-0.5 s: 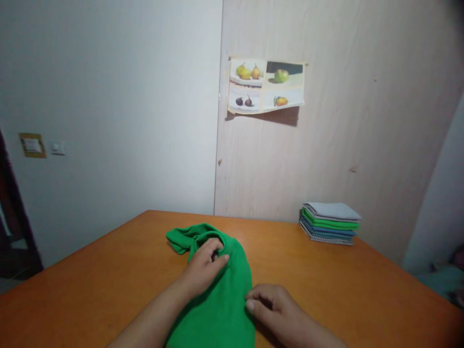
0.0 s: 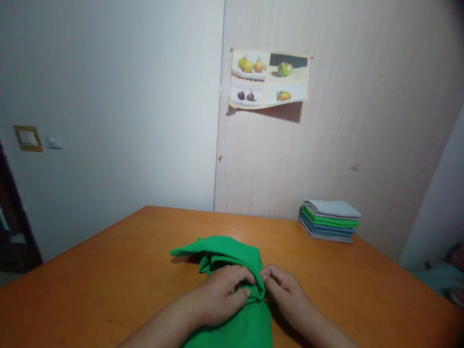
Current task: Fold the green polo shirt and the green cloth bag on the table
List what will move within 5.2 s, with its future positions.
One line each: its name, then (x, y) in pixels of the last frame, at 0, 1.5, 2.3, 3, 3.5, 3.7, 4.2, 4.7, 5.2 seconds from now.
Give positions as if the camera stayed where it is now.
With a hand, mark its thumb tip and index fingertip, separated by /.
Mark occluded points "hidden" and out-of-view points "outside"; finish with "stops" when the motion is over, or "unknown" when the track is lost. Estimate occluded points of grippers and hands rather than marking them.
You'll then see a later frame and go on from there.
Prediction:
green polo shirt: (232, 288) (262, 290) (266, 301) (274, 300) (256, 308) (252, 317) (248, 319) (249, 321) (248, 327)
left hand: (247, 296)/(257, 290) (203, 231)/(203, 238) (256, 286)/(259, 279) (235, 264)/(239, 246) (220, 239)/(220, 244) (216, 234)/(215, 236) (234, 262)/(235, 244) (236, 259)/(240, 255) (257, 290)/(259, 293)
right hand: (261, 277)/(262, 289) (304, 254)/(308, 266) (259, 289)/(256, 263) (296, 272)/(277, 275) unknown

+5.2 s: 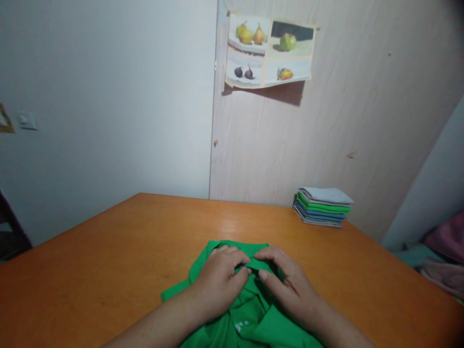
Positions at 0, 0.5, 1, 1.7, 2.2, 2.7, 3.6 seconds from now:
green polo shirt: (241, 304) (242, 308) (243, 313) (239, 308) (240, 303) (236, 295) (241, 283)
left hand: (250, 271)/(252, 275) (249, 270)/(249, 272) (236, 242)/(237, 254) (182, 215)/(173, 210) (221, 249)/(217, 255) (225, 257)/(229, 240) (209, 233)/(209, 223)
right hand: (262, 274)/(257, 262) (257, 271)/(253, 262) (259, 268)/(254, 262) (277, 245)/(277, 250) (273, 249)/(282, 265) (262, 280)/(258, 282) (285, 240)/(284, 247)

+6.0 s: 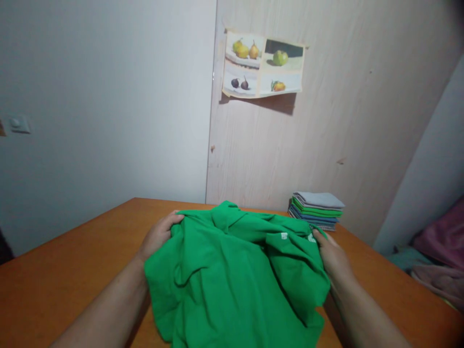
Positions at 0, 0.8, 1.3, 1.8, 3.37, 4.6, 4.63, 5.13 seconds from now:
green polo shirt: (238, 280) (246, 294) (251, 292) (246, 292) (233, 289) (232, 284) (232, 283) (232, 278)
left hand: (186, 221)/(188, 220) (224, 285)/(226, 275) (214, 251)/(205, 243) (186, 239)/(185, 242) (199, 241)/(199, 242) (208, 246)/(202, 238) (208, 246)/(203, 238) (208, 233)/(203, 238)

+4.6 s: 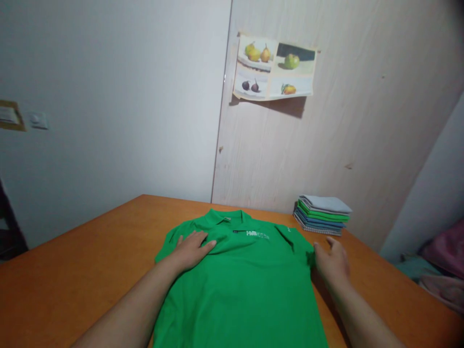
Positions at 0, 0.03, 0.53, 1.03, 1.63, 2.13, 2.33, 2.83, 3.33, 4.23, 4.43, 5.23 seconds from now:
green polo shirt: (238, 282) (238, 282) (237, 276) (245, 264) (247, 270) (251, 277) (251, 274) (250, 278) (240, 287) (240, 307) (240, 317) (233, 320)
left hand: (215, 244)/(209, 236) (215, 244)/(209, 236) (215, 231)/(210, 237) (235, 222)/(229, 226) (223, 218)/(222, 218) (193, 254)/(194, 250) (169, 242)/(173, 244) (178, 257)/(187, 247) (156, 238)/(159, 239) (165, 266)/(154, 271) (170, 258)/(167, 263) (171, 280)/(170, 271)

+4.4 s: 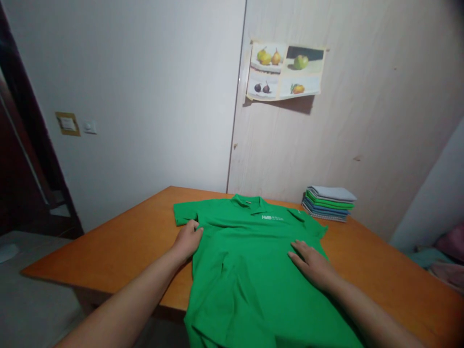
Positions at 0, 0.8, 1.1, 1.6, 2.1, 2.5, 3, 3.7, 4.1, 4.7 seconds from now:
green polo shirt: (255, 271) (250, 270) (253, 268) (257, 274) (258, 268) (259, 266) (260, 265) (257, 256) (254, 252) (254, 256)
left hand: (202, 229)/(200, 233) (206, 241)/(204, 236) (208, 272)/(201, 268) (234, 255)/(231, 251) (242, 234)/(237, 231) (240, 238)/(234, 228) (243, 235)/(238, 234) (251, 233)/(251, 233) (250, 232)/(252, 233) (254, 232)/(254, 226)
right hand: (290, 255)/(291, 244) (300, 271)/(299, 255) (309, 295)/(304, 272) (314, 266)/(309, 258) (315, 248)/(313, 242) (320, 253)/(327, 248) (313, 243)/(316, 243) (267, 229)/(266, 233) (264, 227)/(264, 231) (262, 231)/(259, 228)

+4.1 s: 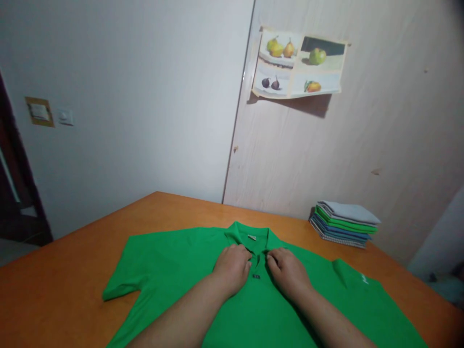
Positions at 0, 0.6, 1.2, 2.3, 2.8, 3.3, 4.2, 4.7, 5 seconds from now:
left hand: (250, 264)/(251, 265) (255, 266)/(254, 254) (254, 265)/(254, 253) (252, 260)/(253, 251) (265, 272)/(260, 257) (265, 272)/(260, 257) (268, 274)/(265, 259) stops
right hand: (268, 257)/(267, 261) (265, 262)/(260, 256) (261, 264)/(256, 254) (253, 270)/(253, 253) (273, 252)/(272, 237) (269, 257)/(264, 247) (269, 256)/(267, 245) (268, 253)/(263, 251) (268, 255)/(263, 253)

